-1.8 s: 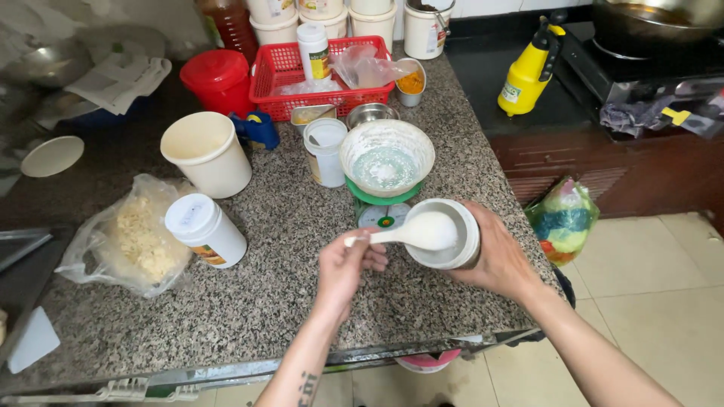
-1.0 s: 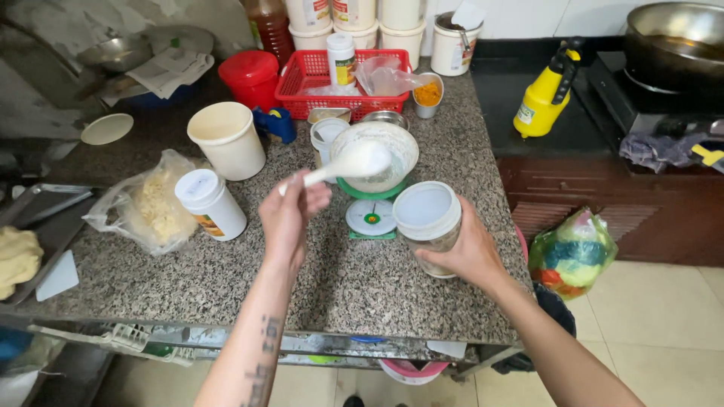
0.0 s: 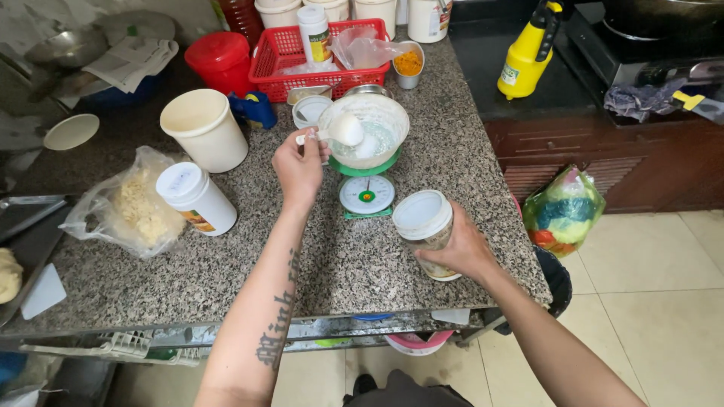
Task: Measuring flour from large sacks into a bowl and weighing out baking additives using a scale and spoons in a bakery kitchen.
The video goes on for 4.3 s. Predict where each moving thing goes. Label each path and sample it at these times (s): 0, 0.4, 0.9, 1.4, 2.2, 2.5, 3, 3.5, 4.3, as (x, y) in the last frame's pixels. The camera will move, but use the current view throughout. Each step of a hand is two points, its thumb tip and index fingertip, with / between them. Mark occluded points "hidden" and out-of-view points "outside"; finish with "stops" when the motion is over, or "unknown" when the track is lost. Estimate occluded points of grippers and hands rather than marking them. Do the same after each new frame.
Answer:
stained translucent plastic jar: (429, 232) (423, 231) (419, 230) (420, 227) (348, 241) (304, 227) (265, 157) stops
large white plastic spoon: (336, 131) (335, 131) (329, 134) (317, 127) (329, 243) (294, 226) (243, 147) (250, 153) (250, 153)
white canister with orange label: (200, 202) (200, 202) (200, 202) (200, 202) (200, 202) (200, 202) (200, 202) (232, 202) (380, 236)
round white canister lid: (179, 181) (179, 181) (179, 181) (179, 181) (179, 181) (179, 181) (179, 181) (226, 190) (359, 232)
left hand: (309, 133)/(316, 131) (311, 134)/(317, 130) (305, 138)/(310, 134) (278, 140)/(287, 135) (316, 247)/(300, 241) (283, 232)/(287, 244) (250, 151)/(243, 162) (236, 219)/(237, 174) (359, 227)/(322, 211)
right hand: (416, 254)/(444, 204) (411, 253)/(436, 203) (407, 252)/(431, 201) (404, 250)/(432, 199) (347, 276)/(360, 208) (299, 250)/(316, 196) (275, 197)/(297, 170) (270, 212)/(288, 180) (387, 260)/(383, 210)

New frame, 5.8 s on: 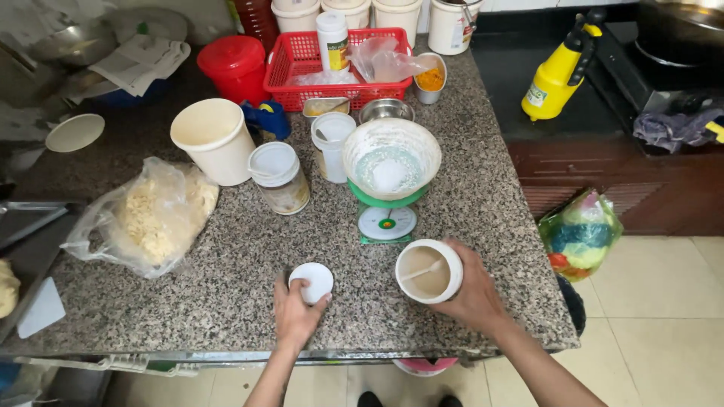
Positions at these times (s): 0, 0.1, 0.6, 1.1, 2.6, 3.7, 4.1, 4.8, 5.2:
white canister with orange label: (431, 274) (435, 274) (450, 268) (456, 253) (475, 230) (474, 196) (474, 203) (458, 238) (468, 209)
small white plastic spoon: (422, 271) (426, 272) (444, 265) (447, 271) (445, 234) (374, 159) (389, 155) (432, 243) (434, 206)
left hand: (325, 296)/(307, 286) (334, 283)/(323, 272) (421, 275)/(423, 283) (430, 277)/(437, 271) (413, 243)/(415, 245) (352, 170)/(353, 172) (368, 169)/(369, 165) (419, 239)/(419, 242) (398, 212)/(401, 217)
right hand: (428, 304)/(448, 242) (434, 301)/(449, 239) (451, 297)/(455, 237) (463, 285)/(470, 226) (477, 272)/(491, 208) (461, 222)/(493, 171) (462, 231)/(495, 176) (468, 268)/(468, 207) (466, 251)/(487, 190)

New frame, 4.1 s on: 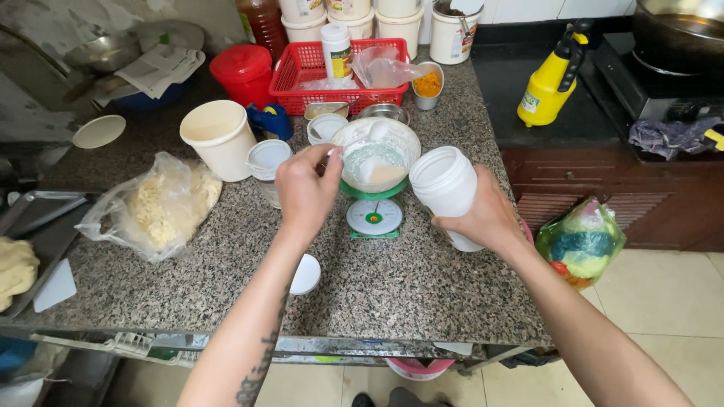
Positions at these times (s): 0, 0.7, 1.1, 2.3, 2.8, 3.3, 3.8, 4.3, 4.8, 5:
white canister with orange label: (449, 194) (433, 228) (444, 200) (436, 252) (433, 257) (426, 258) (408, 256) (364, 249) (342, 249) (334, 250)
small white plastic spoon: (358, 141) (409, 233) (406, 194) (353, 151) (353, 152) (351, 151) (347, 150) (318, 191) (331, 248) (325, 250)
left hand: (337, 154)/(340, 151) (396, 228)/(398, 232) (372, 198)/(376, 205) (324, 156)/(328, 164) (325, 157)/(328, 161) (322, 159)/(325, 163) (311, 160)/(317, 168) (275, 203)/(283, 211) (292, 271)/(292, 254) (309, 301)/(308, 260)
right hand: (434, 219)/(469, 169) (440, 256)/(441, 197) (437, 239)/(460, 181) (424, 275)/(455, 231) (421, 282)/(451, 237) (414, 286)/(443, 238) (397, 285)/(425, 233) (351, 280)/(380, 225) (341, 281)/(357, 223) (338, 279)/(353, 223)

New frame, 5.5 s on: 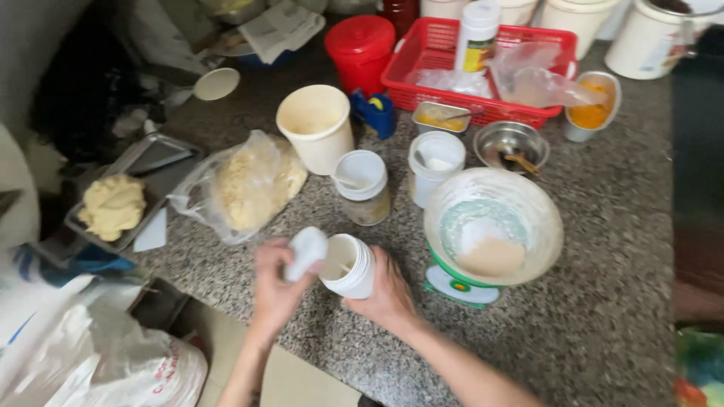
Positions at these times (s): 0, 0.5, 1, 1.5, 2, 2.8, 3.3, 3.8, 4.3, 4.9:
white canister with orange label: (350, 268) (331, 261) (304, 231) (294, 230) (289, 237) (285, 239) (283, 245) (234, 140) (379, 4) (438, 31)
round white canister lid: (305, 253) (309, 250) (278, 216) (268, 218) (260, 228) (261, 230) (254, 240) (216, 110) outside (441, 10)
plastic tub of white powder: (434, 166) (434, 166) (434, 166) (434, 166) (434, 166) (434, 166) (434, 166) (434, 166) (433, 152) (444, 128)
small metal spoon: (421, 158) (421, 158) (421, 158) (421, 158) (421, 158) (421, 158) (421, 158) (421, 158) (425, 157) (439, 130)
left hand: (317, 266)/(291, 262) (327, 249)/(304, 215) (297, 232)/(285, 190) (287, 239)/(275, 187) (281, 241)/(274, 203) (280, 227)/(260, 209) (265, 269)/(267, 212) (231, 155)/(241, 79) (379, 12)/outside (440, 40)/(442, 23)
right hand: (349, 300)/(369, 247) (329, 290)/(338, 235) (295, 257)/(312, 208) (284, 255)/(297, 204) (289, 261)/(295, 210) (284, 264)/(288, 213) (293, 273)/(289, 217) (345, 176)/(371, 145) (415, 149)/(462, 134) (421, 121)/(476, 105)

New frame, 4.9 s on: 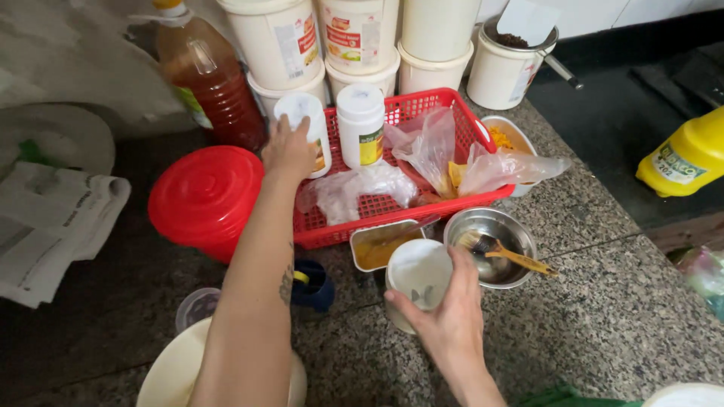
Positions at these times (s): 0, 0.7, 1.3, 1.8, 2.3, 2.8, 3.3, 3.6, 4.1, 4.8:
plastic tub of white powder: (420, 283) (386, 293) hidden outside outside outside outside outside outside outside
small metal spoon: (422, 296) (383, 348) hidden outside outside outside outside outside outside outside
left hand: (315, 148)/(305, 127) (344, 339)/(342, 297) unknown
right hand: (391, 298)/(457, 244) (347, 363)/(446, 262) unknown

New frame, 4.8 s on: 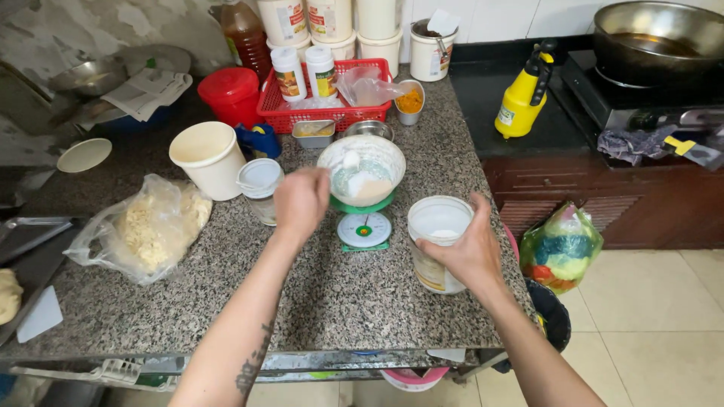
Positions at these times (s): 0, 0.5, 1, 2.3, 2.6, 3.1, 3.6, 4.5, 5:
stained translucent plastic jar: (261, 191) (261, 191) (261, 191) (261, 191) (261, 191) (261, 191) (261, 191) (264, 187) (254, 74)
large white plastic spoon: (251, 185) (251, 185) (251, 185) (251, 185) (251, 185) (251, 185) (251, 185) (239, 100) (235, 65)
plastic tub of white powder: (441, 242) (426, 254) (395, 260) (407, 246) (405, 253) (368, 272) (327, 276) (284, 144) (324, 54)
small metal spoon: (340, 165) (335, 156) (380, 252) (373, 226) (338, 164) (325, 213) (317, 277) (283, 140) (324, 49)
left hand: (325, 174)/(326, 181) (307, 174)/(314, 179) (367, 260)/(366, 266) (327, 226)/(337, 241) (321, 182)/(326, 185) (292, 228)/(294, 234) (286, 276)/(263, 269) (258, 186)/(254, 194) (236, 71)/(239, 68)
right hand: (422, 243)/(473, 195) (409, 262)/(449, 209) (394, 288)/(415, 230) (390, 259)/(433, 204) (388, 267)/(430, 212) (360, 292)/(386, 233) (339, 268)/(356, 250) (305, 137)/(320, 141) (339, 51)/(346, 62)

